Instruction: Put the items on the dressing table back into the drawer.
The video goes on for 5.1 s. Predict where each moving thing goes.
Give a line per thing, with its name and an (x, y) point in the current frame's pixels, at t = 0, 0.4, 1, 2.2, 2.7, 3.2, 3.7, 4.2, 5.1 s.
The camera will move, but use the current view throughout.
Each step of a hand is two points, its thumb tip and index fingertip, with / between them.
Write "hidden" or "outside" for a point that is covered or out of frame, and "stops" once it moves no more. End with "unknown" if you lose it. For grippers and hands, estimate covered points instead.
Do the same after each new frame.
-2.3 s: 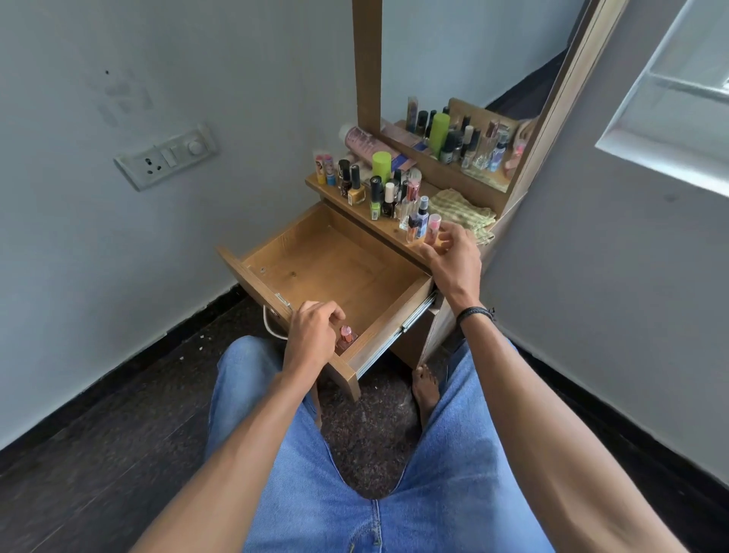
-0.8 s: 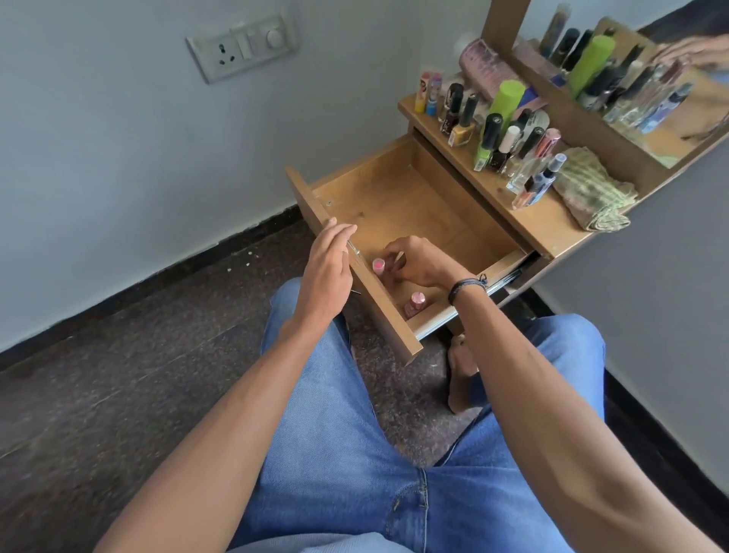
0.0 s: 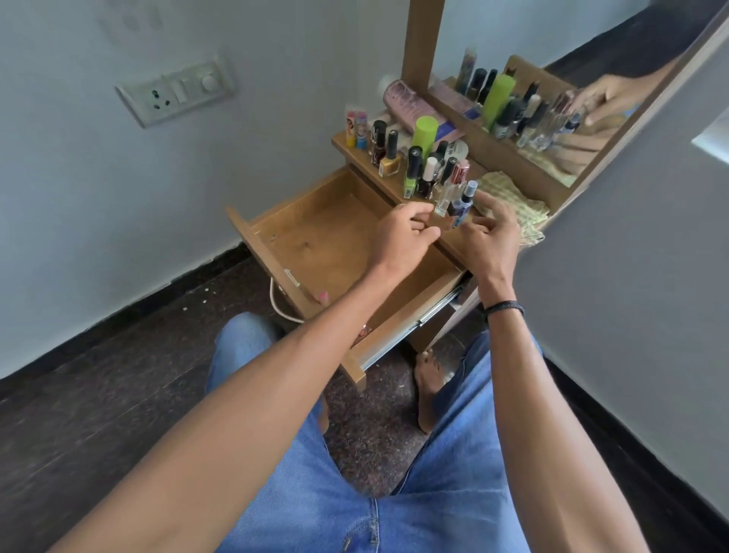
blue spray bottle: (466, 202) (464, 207) (381, 245) (347, 327) stops
small black-capped pinkish bottle: (451, 216) (452, 217) (350, 228) (323, 254) (325, 253) (348, 278) (360, 311) (359, 313) hidden
left hand: (435, 232)/(430, 208) (452, 226)/(445, 216) (358, 244)/(357, 232) (323, 263)/(320, 258) (331, 262)/(320, 259) (352, 284)/(344, 271) (326, 290)/(352, 287) (331, 291)/(350, 295) (331, 293)/(348, 298)
right hand: (468, 220)/(474, 193) (460, 224)/(461, 214) (381, 262)/(383, 246) (375, 317)/(343, 325) (378, 298)/(356, 295) (354, 295)/(359, 288) (379, 313)/(362, 318) (377, 312)/(355, 322) (435, 209)/(475, 181)

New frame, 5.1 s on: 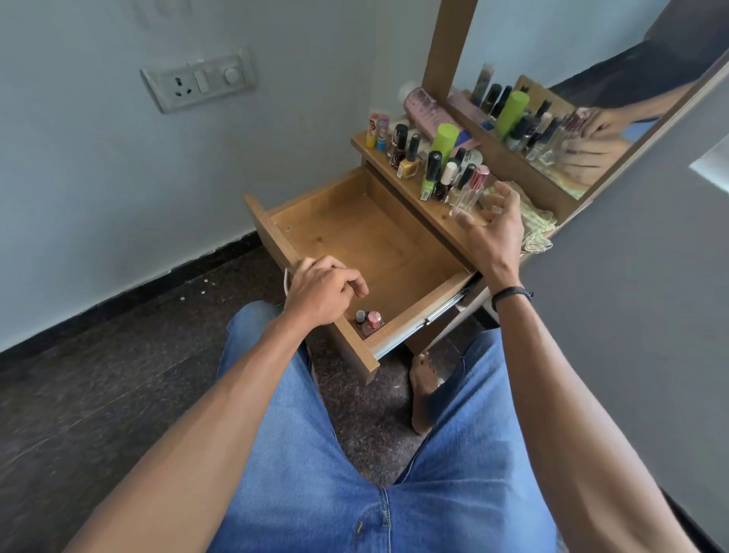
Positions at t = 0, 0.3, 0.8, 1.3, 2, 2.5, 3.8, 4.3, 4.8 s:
clear perfume bottle with pink cap: (469, 193) (467, 201) (380, 289) (383, 297) (389, 310) stops
beige nail polish with black cap: (461, 184) (461, 184) (461, 184) (461, 184) (461, 184) (461, 184) (468, 188) (369, 222) (306, 224)
left hand: (347, 285)/(363, 292) (348, 286)/(362, 292) (347, 285)/(368, 279) (347, 285)/(370, 285) (347, 287)/(371, 299) (343, 288)/(369, 299) (352, 290)/(372, 275) (292, 248)/(287, 224) (310, 220)/(297, 200)
right hand: (453, 210)/(493, 188) (461, 211)/(474, 206) (374, 294)/(389, 297) (381, 304)/(392, 305) (407, 301)/(384, 305) (421, 296)/(392, 289) (456, 199)/(473, 189) (363, 241)/(379, 231) (313, 241)/(320, 233)

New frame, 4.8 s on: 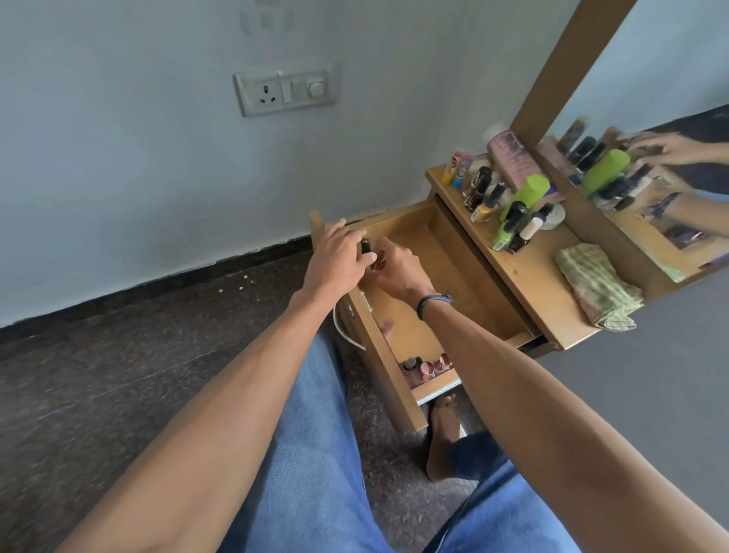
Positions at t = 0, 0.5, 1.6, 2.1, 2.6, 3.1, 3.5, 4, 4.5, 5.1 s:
beige nail polish with black cap: (368, 254) (364, 250) (354, 247) stops
green nail polish with black cap: (509, 226) (509, 226) (509, 226) (509, 223) (419, 240) (376, 254) (372, 267) (368, 271) hidden hidden
dark nail polish with white cap: (525, 235) (525, 235) (525, 235) (521, 235) (463, 251) (408, 263) (406, 276) (403, 282) (404, 284) (391, 269)
left hand: (372, 250)/(361, 227) (352, 241)/(352, 235) (490, 241)/(480, 218) (507, 239)/(493, 224) (419, 254)/(409, 248) (367, 262)/(358, 257) (355, 270)/(357, 267) (367, 272)/(358, 268) (349, 262)/(351, 263) (351, 254)/(351, 242)
right hand: (369, 270)/(378, 264) (361, 261)/(361, 254) (525, 250)/(535, 240) (513, 252)/(529, 239) (459, 268)/(465, 253) (406, 278)/(409, 267) (405, 291)/(410, 279) (402, 296)/(404, 284) (403, 298)/(405, 283) (390, 284)/(392, 272)

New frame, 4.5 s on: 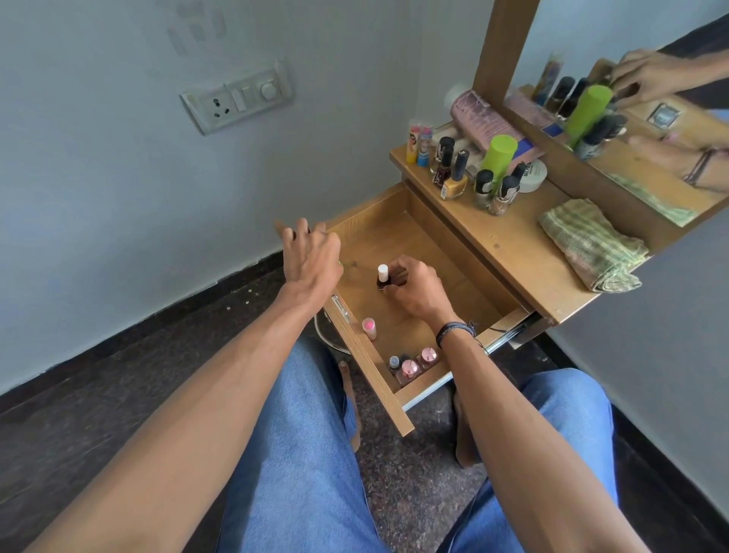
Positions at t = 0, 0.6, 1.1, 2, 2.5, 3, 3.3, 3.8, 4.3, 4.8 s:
dark nail polish with white cap: (384, 277) (368, 264) (342, 246) (337, 244) stops
left hand: (322, 265)/(322, 266) (323, 256)/(322, 244) (324, 256)/(321, 230) (322, 259)/(319, 232) (332, 258)/(322, 226) (361, 265)/(356, 231) (424, 234)/(424, 208) (474, 219)/(466, 181) (482, 204)/(476, 176) (470, 214)/(480, 188)
right hand: (387, 291)/(386, 276) (372, 279)/(370, 267) (348, 261)/(346, 248) (344, 256)/(348, 246) (406, 290)/(403, 291) (421, 320)/(418, 324) (513, 210)/(515, 207) (494, 204)/(520, 191) (493, 206)/(510, 199) (491, 212)/(502, 204)

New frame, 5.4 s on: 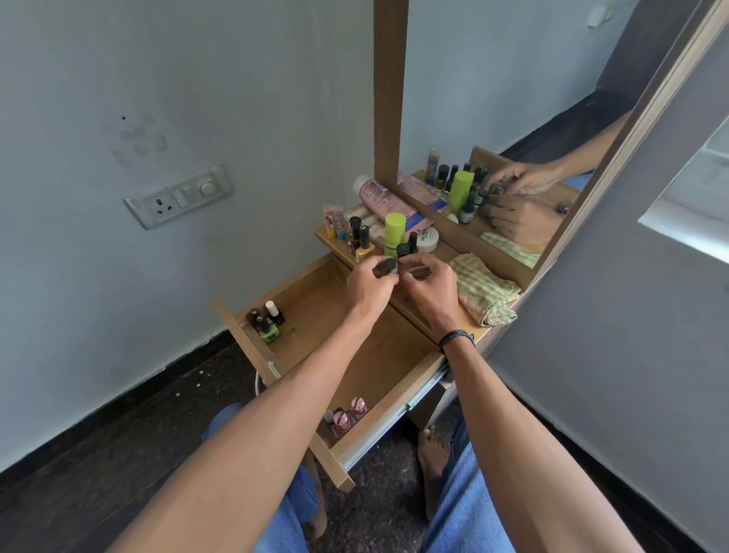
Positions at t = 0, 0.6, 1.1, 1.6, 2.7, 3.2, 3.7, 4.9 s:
glass bottle with round black cap: (386, 268) (363, 275) (328, 294) (308, 310) (315, 295) (324, 282) stops
second glass bottle with round black cap: (403, 254) (403, 255) (402, 255) (401, 256) (341, 302) (340, 284) (339, 279) (337, 276)
left hand: (396, 273)/(392, 260) (375, 281)/(370, 274) (342, 298)/(336, 295) (322, 314)/(316, 310) (322, 297)/(315, 292) (327, 288)/(322, 282) (329, 292)/(331, 283) (323, 294)/(324, 285)
right hand: (405, 278)/(398, 266) (396, 261)/(412, 251) (395, 263)/(405, 255) (393, 263)/(405, 252) (338, 309)/(337, 302) (342, 294)/(345, 295) (344, 289)/(348, 293) (343, 288)/(343, 289)

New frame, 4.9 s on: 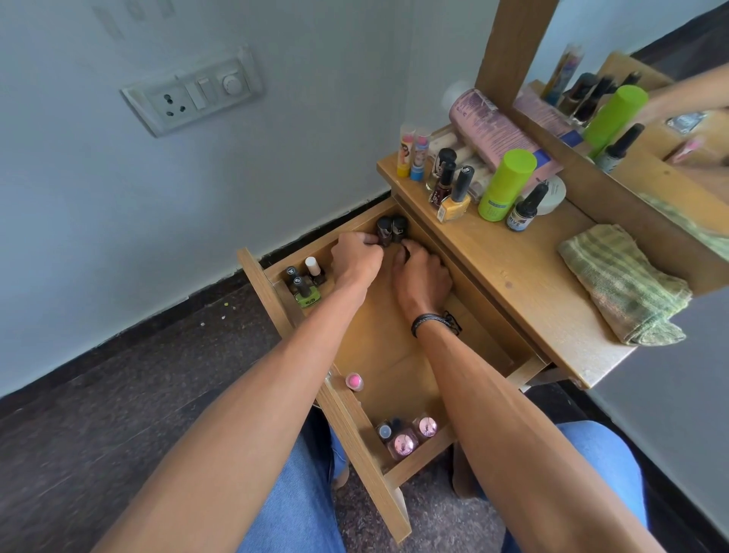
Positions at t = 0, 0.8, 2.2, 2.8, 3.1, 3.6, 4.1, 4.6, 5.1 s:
orange nail polish with dark cap: (456, 198) (456, 198) (457, 204) (417, 283) (364, 319) (337, 313) (317, 299) hidden hidden
left hand: (378, 251)/(380, 238) (365, 252)/(374, 240) (459, 221)/(445, 219) (413, 302)/(404, 285) (359, 332)/(351, 323) (317, 313)/(316, 298) (303, 299)/(299, 287) (300, 301)/(294, 293) (310, 306)/(299, 295)
right hand: (406, 246)/(403, 246) (411, 261)/(403, 261) (498, 239)/(488, 229) (422, 293)/(421, 279) (369, 329)/(368, 316) (341, 322)/(337, 319) (320, 305)/(318, 297) (346, 282)/(345, 279) (444, 208)/(461, 193)

